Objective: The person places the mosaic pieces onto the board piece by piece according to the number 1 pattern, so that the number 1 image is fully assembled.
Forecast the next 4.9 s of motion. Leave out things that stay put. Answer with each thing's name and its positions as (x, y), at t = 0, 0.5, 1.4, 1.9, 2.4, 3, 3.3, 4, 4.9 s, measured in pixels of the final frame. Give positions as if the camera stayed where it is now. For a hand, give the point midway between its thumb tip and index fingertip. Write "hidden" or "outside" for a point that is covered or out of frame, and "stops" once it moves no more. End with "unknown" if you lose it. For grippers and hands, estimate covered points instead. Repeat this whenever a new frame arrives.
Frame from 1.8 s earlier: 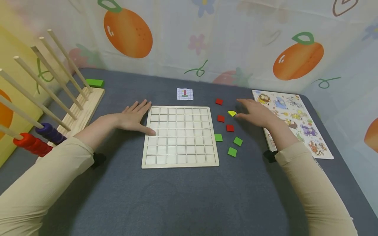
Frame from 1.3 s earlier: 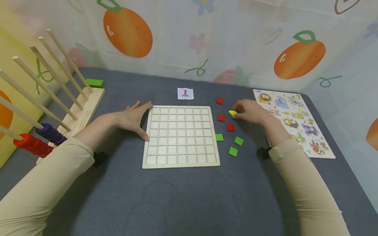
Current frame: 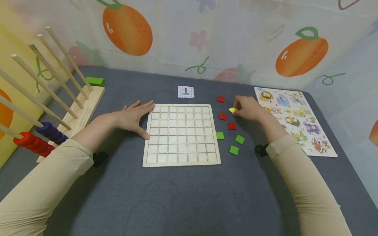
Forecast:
yellow mosaic piece: (233, 110) (230, 107) (192, 100) (175, 107) (172, 114) stops
right hand: (230, 111) (227, 107) (189, 99) (172, 107) (170, 114) (170, 115) (171, 115) (174, 108) (219, 95)

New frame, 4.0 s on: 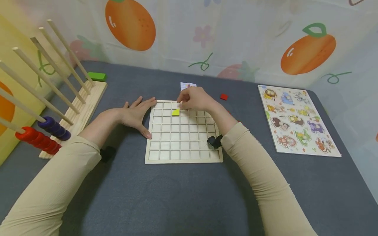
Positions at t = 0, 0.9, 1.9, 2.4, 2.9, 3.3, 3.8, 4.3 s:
red square tile: (224, 97) (224, 97) (224, 97) (223, 97) (224, 97) (225, 97) (221, 92) (208, 93)
right hand: (176, 106) (222, 92) (220, 96) (220, 97) (221, 98) (225, 98) (217, 93) (201, 93)

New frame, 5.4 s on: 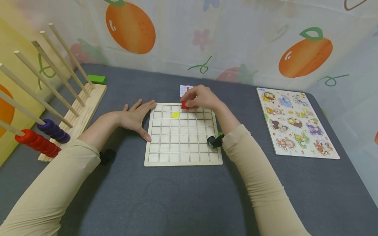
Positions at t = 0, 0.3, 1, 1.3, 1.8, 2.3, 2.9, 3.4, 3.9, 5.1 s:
red square tile: (185, 105) (183, 112) stops
right hand: (181, 104) (180, 110) (180, 114) (180, 114) (180, 113) (200, 104) (219, 112) (221, 116) (219, 116) (222, 111)

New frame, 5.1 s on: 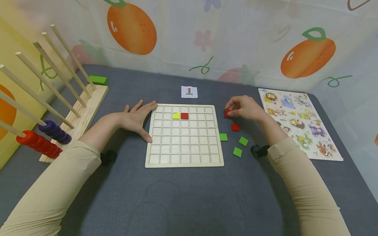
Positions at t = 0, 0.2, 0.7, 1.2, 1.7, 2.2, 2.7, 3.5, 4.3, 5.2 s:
red square tile: (227, 113) (226, 112) (216, 111) (202, 111) (191, 109) (181, 113) (185, 121) stops
right hand: (223, 112) (221, 111) (211, 110) (197, 110) (186, 107) (178, 111) (182, 118) (182, 120) (183, 121) (189, 114)

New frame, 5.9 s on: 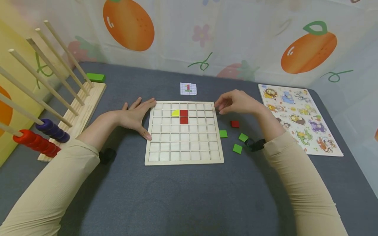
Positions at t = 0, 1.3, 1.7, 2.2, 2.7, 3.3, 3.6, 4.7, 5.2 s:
red square tile: (235, 124) (235, 124) (235, 124) (233, 123) (232, 116) (221, 115) (216, 115) (192, 116) (185, 123)
right hand: (214, 111) (231, 124) (231, 124) (231, 124) (229, 118) (218, 116) (212, 115) (189, 115) (181, 121)

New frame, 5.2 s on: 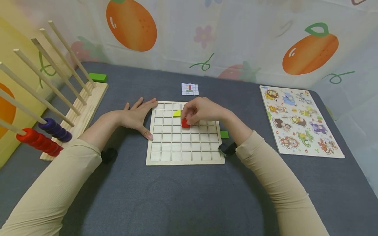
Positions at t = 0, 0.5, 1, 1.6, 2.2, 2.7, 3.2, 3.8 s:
right hand: (183, 121) (183, 126) (183, 127) (183, 127) (184, 126) (192, 118) (208, 117) (220, 121)

